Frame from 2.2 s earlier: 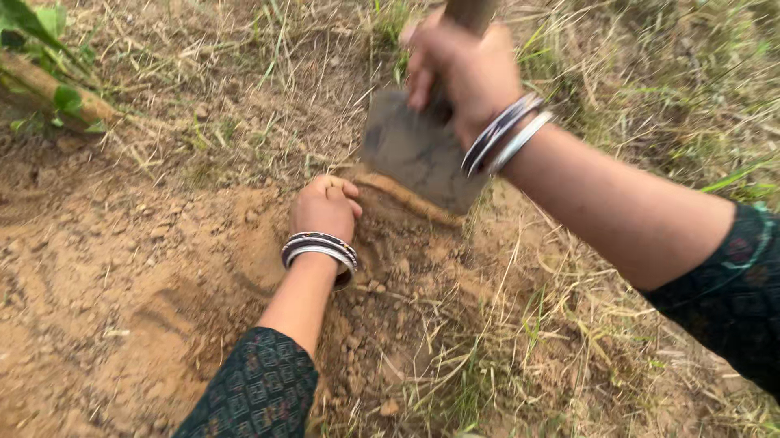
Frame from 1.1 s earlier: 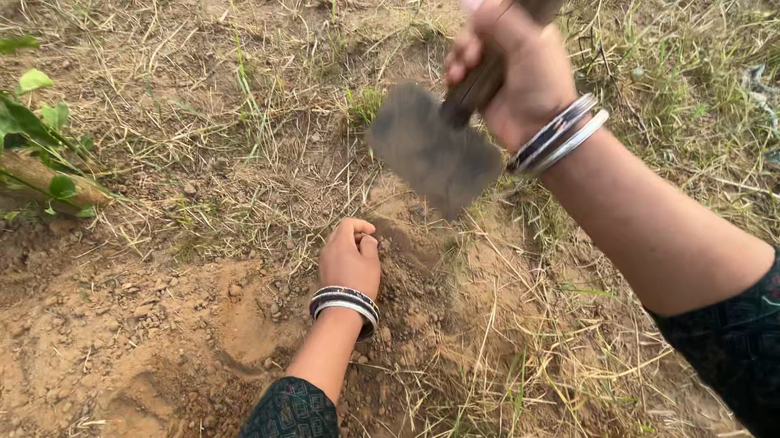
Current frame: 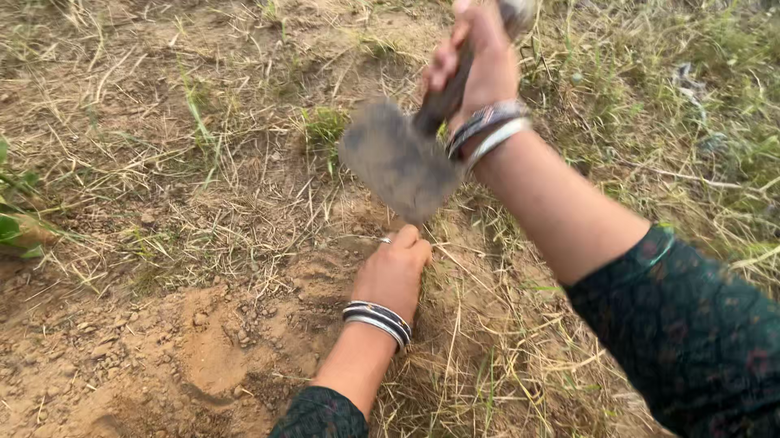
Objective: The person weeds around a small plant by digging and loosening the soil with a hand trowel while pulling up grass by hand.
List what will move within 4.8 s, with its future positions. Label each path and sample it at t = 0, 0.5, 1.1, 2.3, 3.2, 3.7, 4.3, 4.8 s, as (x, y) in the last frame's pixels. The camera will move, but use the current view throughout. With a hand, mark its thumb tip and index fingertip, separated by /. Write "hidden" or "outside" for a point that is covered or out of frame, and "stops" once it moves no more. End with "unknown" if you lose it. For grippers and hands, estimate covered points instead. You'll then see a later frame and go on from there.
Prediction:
wooden-handled hand trowel: (425, 124) (446, 123) (400, 150) (386, 190) (340, 173) (350, 180) (384, 203) (379, 202)
small clump of grass and weeds: hidden (397, 262) (357, 290) (349, 289) (330, 248) (337, 244) (359, 244) (360, 246)
left hand: (418, 259)/(422, 259) (404, 263)/(409, 257) (364, 290)/(364, 280) (341, 294)/(358, 281) (334, 253)/(331, 246) (342, 245)/(338, 245) (360, 247)/(351, 244) (362, 249)/(352, 245)
right hand: (465, 6)/(462, 38) (489, 10)/(487, 39) (403, 62)/(408, 76) (371, 115)/(379, 124) (302, 145)/(311, 155) (312, 141)/(319, 146) (339, 144)/(348, 151) (338, 155)/(345, 161)

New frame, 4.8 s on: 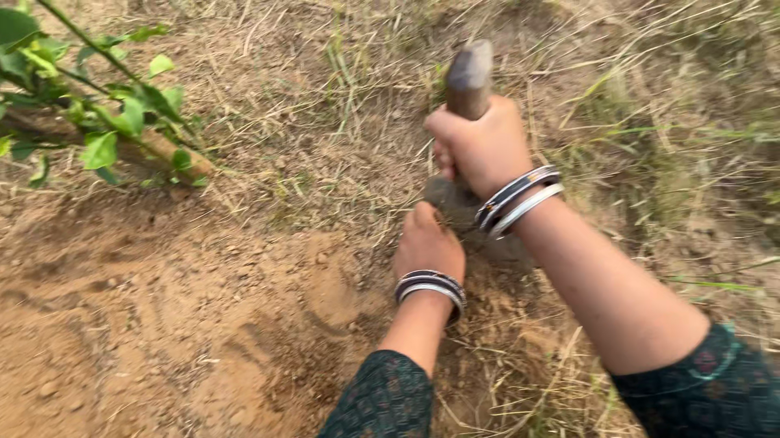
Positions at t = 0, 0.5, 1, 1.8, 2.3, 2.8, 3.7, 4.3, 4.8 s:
wooden-handled hand trowel: (469, 180) (490, 191) (519, 162) (530, 176) (498, 179) (464, 214) (476, 188) (459, 190) (451, 229)
small clump of grass and weeds: (441, 220) (416, 236) (427, 243) (447, 255) (412, 277) (424, 312) (442, 329) (406, 303) (408, 306)
left hand: (442, 223)/(433, 218) (415, 227)/(426, 230) (525, 292)/(503, 265) (446, 229)/(454, 234) (414, 253)/(406, 278) (422, 308)/(412, 306) (454, 318)/(441, 316) (399, 298)/(415, 274) (474, 330)/(433, 319)
right hand: (432, 122)/(439, 129) (451, 126)/(465, 128) (519, 93)/(533, 95) (566, 98)/(576, 112) (522, 106)/(529, 108) (469, 151)/(475, 145) (505, 118)/(519, 132) (492, 105)/(497, 120) (469, 158)/(477, 165)

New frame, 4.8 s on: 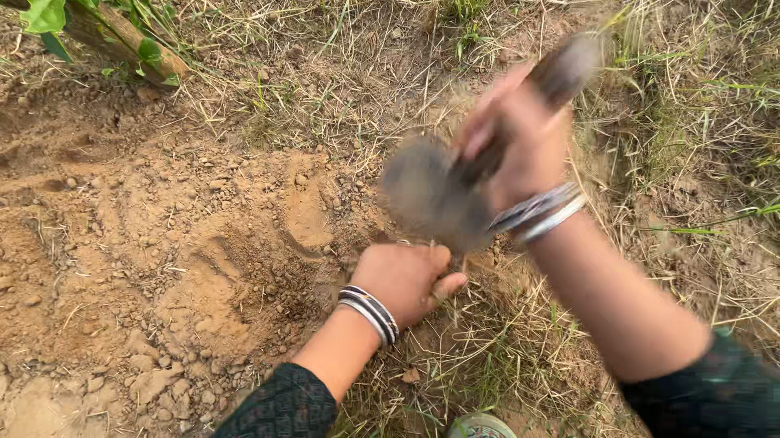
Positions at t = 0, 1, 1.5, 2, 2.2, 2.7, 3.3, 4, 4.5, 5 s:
wooden-handled hand trowel: (464, 173) (470, 181) (485, 121) (495, 113) (484, 110) (498, 98) (487, 84) (502, 76) (597, 66) (559, 113)
small clump of grass and weeds: (402, 258) (406, 263) (400, 162) hidden hidden hidden hidden (492, 209) (492, 207) (391, 55)
left hand: (469, 283)/(427, 272) (419, 246)/(411, 247) (388, 168)/(374, 175) (369, 179)/(378, 170) (359, 120)/(359, 118) (415, 188)/(420, 185) (487, 278)/(475, 252) (517, 208)/(502, 232) (514, 216)/(482, 234) (409, 55)/(392, 64)
right hand: (493, 95)/(501, 104) (491, 117)/(502, 120) (477, 45)/(485, 49) (480, 48)/(481, 56) (457, 78)/(468, 85) (493, 67)/(495, 60) (466, 78)/(479, 77) (485, 32)/(497, 43) outside (586, 22)/(584, 57)

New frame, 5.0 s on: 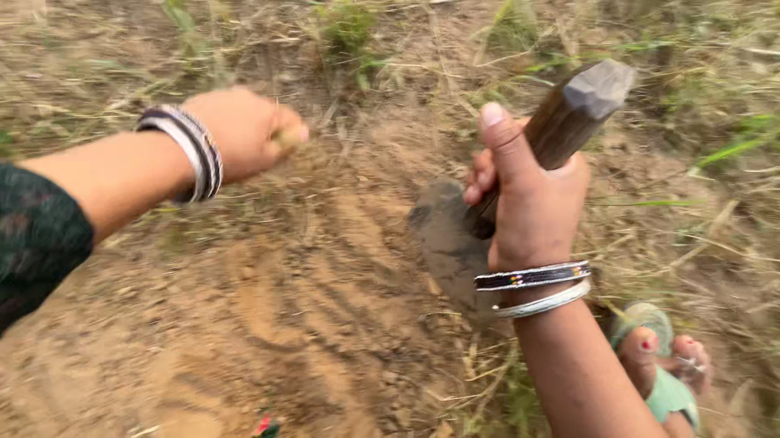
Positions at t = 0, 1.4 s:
wooden-handled hand trowel: (487, 213) (329, 222)
small clump of grass and weeds: (286, 139) (263, 283)
left hand: (307, 136)/(292, 145) (263, 274)/(259, 266)
right hand: (491, 112)/(499, 141) (258, 91)/(275, 144)

